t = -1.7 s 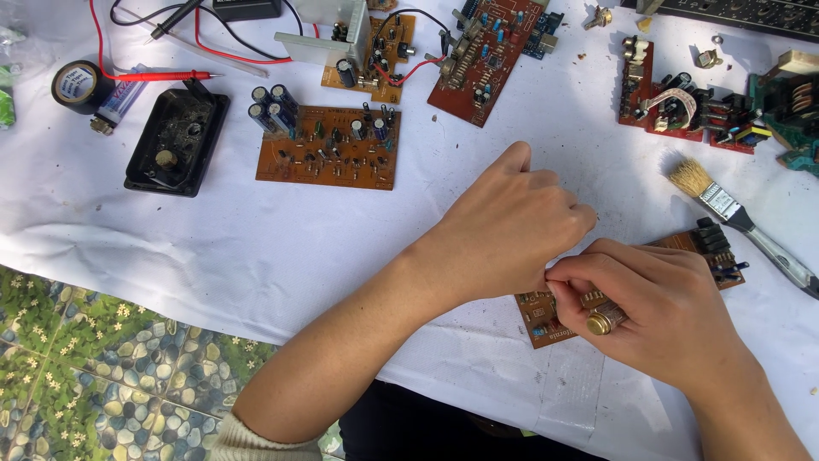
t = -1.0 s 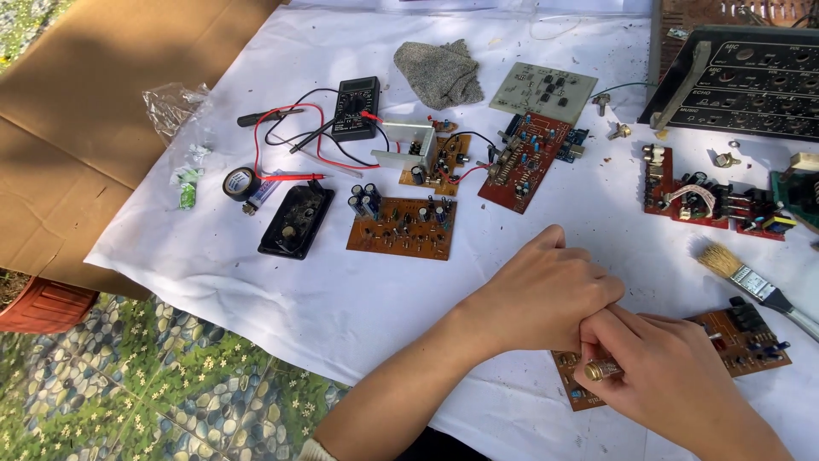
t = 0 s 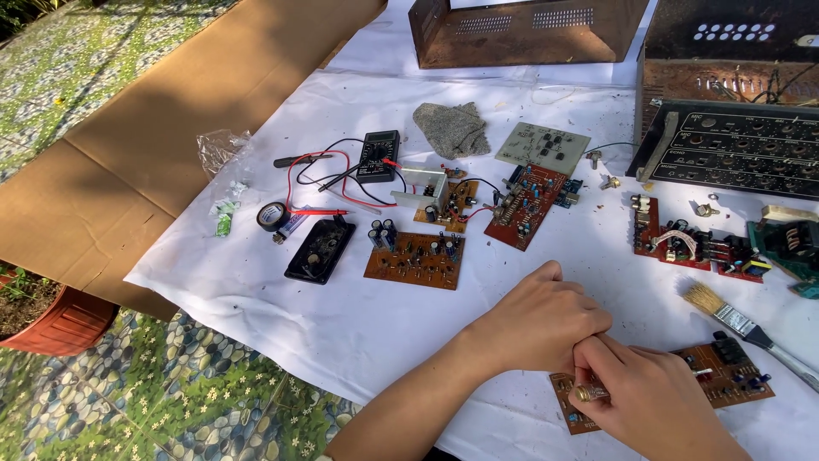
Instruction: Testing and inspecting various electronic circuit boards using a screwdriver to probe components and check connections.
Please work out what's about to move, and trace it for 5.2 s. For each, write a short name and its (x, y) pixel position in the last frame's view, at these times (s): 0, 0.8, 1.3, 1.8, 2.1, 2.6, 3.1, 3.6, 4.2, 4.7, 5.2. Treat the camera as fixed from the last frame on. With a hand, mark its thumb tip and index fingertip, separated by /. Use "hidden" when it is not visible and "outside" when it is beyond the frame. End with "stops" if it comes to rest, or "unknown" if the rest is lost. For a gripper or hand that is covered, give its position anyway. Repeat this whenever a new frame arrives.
clear-handled tester screwdriver with brass cap: (594, 393) (614, 394) (625, 397) (619, 396) (612, 392) (596, 389) (619, 394) (624, 407) (628, 401) (610, 397) (661, 415)
left hand: (580, 350)/(573, 339) (587, 357)/(578, 340) (598, 355)/(579, 343) (582, 334)/(576, 336) (578, 329)/(578, 331) (574, 324)/(582, 332) (587, 334)/(586, 334) (595, 345)/(591, 344) (594, 339)/(593, 339) (583, 331)/(591, 335) (598, 349)/(583, 343)
right hand: (586, 383)/(596, 373) (593, 375)/(594, 365) (594, 372)/(591, 365) (600, 364)/(607, 368) (599, 362)/(600, 361) (603, 382)/(600, 374) (615, 375)/(603, 366) (611, 382)/(611, 382) (632, 382)/(609, 367) (620, 372)/(619, 373) (610, 371)/(608, 352)

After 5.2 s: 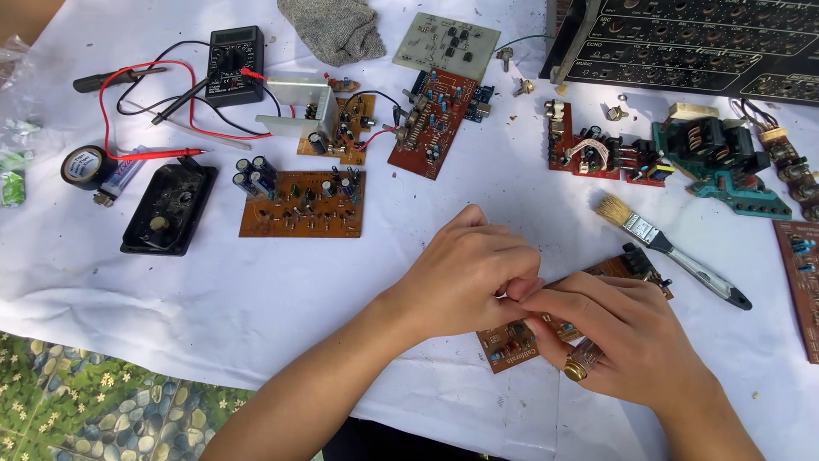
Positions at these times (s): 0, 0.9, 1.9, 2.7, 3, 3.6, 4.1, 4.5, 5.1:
clear-handled tester screwdriver with brass cap: (585, 357) (566, 361) (562, 352) (537, 340) (523, 333) (535, 339) (523, 339) (519, 342) (516, 340)
left hand: (519, 291)/(505, 291) (500, 285)/(504, 290) (501, 264)/(508, 279) (494, 259)/(504, 278) (503, 268)/(508, 279) (507, 277)/(513, 282) (507, 277)/(511, 287) (498, 284)/(514, 288) (500, 274)/(506, 290)
right hand: (533, 315)/(531, 297) (522, 317)/(515, 308) (522, 303)/(520, 298) (544, 315)/(524, 310) (532, 313)/(526, 314) (532, 315)/(527, 316) (528, 317)/(528, 321) (525, 321)/(524, 316) (516, 319)/(521, 316)

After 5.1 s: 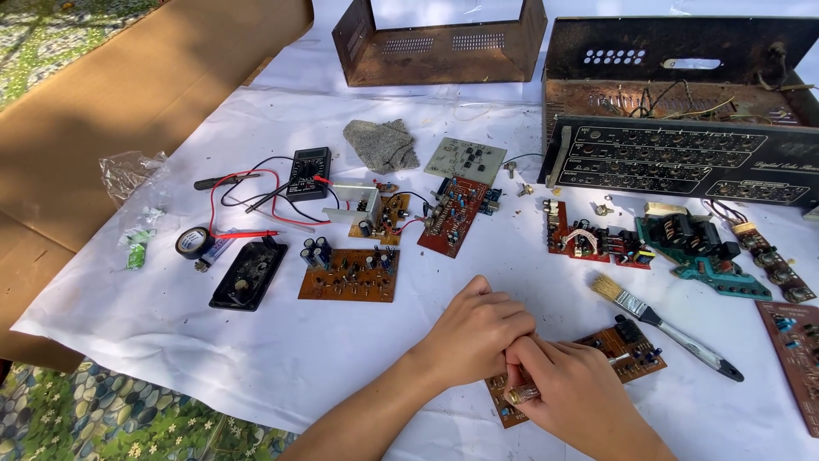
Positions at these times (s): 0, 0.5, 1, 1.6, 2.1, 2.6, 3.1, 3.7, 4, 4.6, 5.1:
clear-handled tester screwdriver with brass cap: (525, 394) (537, 391) (533, 394) (557, 379) (552, 382) (537, 380) (536, 382) (537, 377) (524, 386) (529, 391) (530, 391)
left hand: (506, 330)/(510, 342) (505, 330)/(508, 336) (522, 313)/(496, 327) (521, 304)/(495, 320) (518, 305)/(495, 322) (494, 308)/(500, 324) (503, 318)/(507, 328) (511, 324)/(507, 331) (500, 322)/(508, 335) (502, 330)/(505, 340) (499, 329)/(504, 340)
right hand: (525, 376)/(527, 371) (524, 368)/(521, 358) (542, 368)/(520, 361) (551, 339)/(521, 334) (529, 344)/(521, 340) (523, 347)/(518, 347) (532, 359)/(527, 356) (535, 364)/(530, 356) (531, 374)/(531, 366) (529, 379)/(528, 372) (529, 370)/(528, 371)

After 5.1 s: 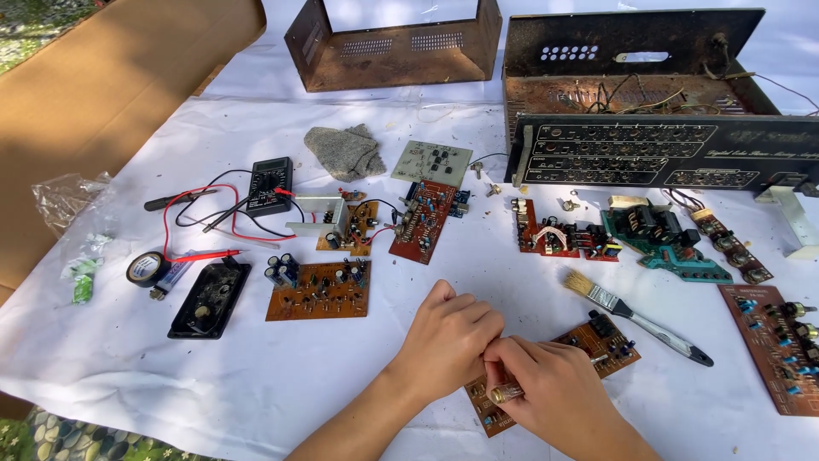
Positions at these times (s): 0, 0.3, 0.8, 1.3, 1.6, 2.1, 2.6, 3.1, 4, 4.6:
clear-handled tester screwdriver with brass cap: (507, 392) (505, 397) (512, 389) (497, 385) (527, 377) (529, 382) (517, 381) (512, 381) (517, 389) (524, 391)
left hand: (472, 331)/(477, 343) (472, 332)/(482, 342) (478, 332)/(481, 340) (474, 328)/(478, 337) (497, 331)/(479, 337) (496, 314)/(472, 329) (493, 333)/(478, 335) (491, 338)/(475, 338) (480, 328)/(476, 339) (498, 329)/(473, 335)
right hand: (504, 370)/(503, 371) (509, 379)/(510, 372) (510, 375)/(514, 369) (501, 373)/(507, 363) (517, 351)/(520, 350) (497, 354)/(494, 347) (497, 365)/(497, 358) (517, 372)/(498, 359) (528, 358)/(501, 363) (502, 354)/(503, 362)

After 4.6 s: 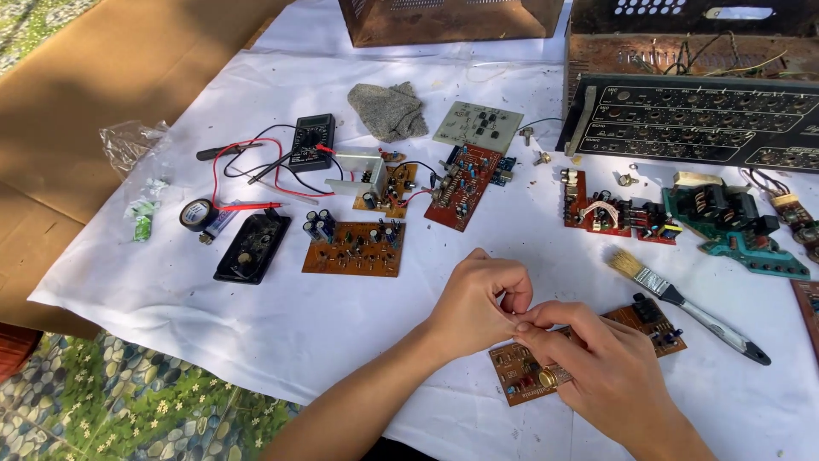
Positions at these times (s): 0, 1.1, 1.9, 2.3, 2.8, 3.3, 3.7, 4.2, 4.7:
left hand: (536, 310)/(509, 313) (502, 285)/(504, 309) (500, 282)/(502, 301) (501, 277)/(503, 297) (489, 275)/(500, 294) (486, 274)/(499, 294) (490, 271)/(497, 294) stops
right hand: (537, 335)/(538, 344) (535, 339)/(531, 338) (536, 334)/(528, 322) (554, 345)/(541, 329) (541, 335)/(537, 321) (539, 333)/(537, 317) (537, 330)/(540, 323) (539, 337)/(532, 327) (540, 337)/(535, 328)

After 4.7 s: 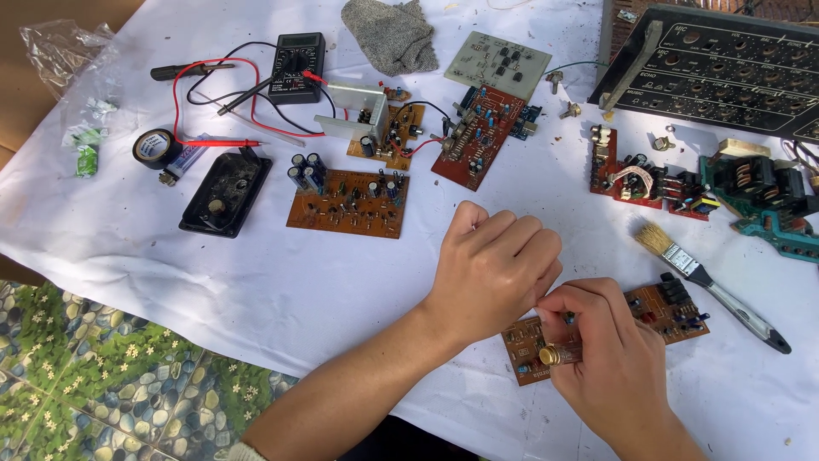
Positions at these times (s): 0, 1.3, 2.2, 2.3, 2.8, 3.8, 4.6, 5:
clear-handled tester screwdriver with brass cap: (562, 353) (590, 348) (602, 367) (589, 360) (571, 345) (555, 335) (703, 368) (619, 366)
left hand: (523, 238)/(525, 268) (531, 241)/(530, 272) (530, 242)/(528, 272) (528, 247)/(530, 275) (531, 258)/(539, 282) (522, 262)/(541, 285) (578, 257)/(531, 277) (596, 278)/(531, 279)
right hand: (559, 315)/(556, 305) (573, 300)/(566, 296) (568, 311)/(565, 299) (562, 309)/(562, 299) (565, 310)/(567, 321) (553, 320)/(569, 320) (658, 309)/(667, 311) (579, 313)/(564, 290)

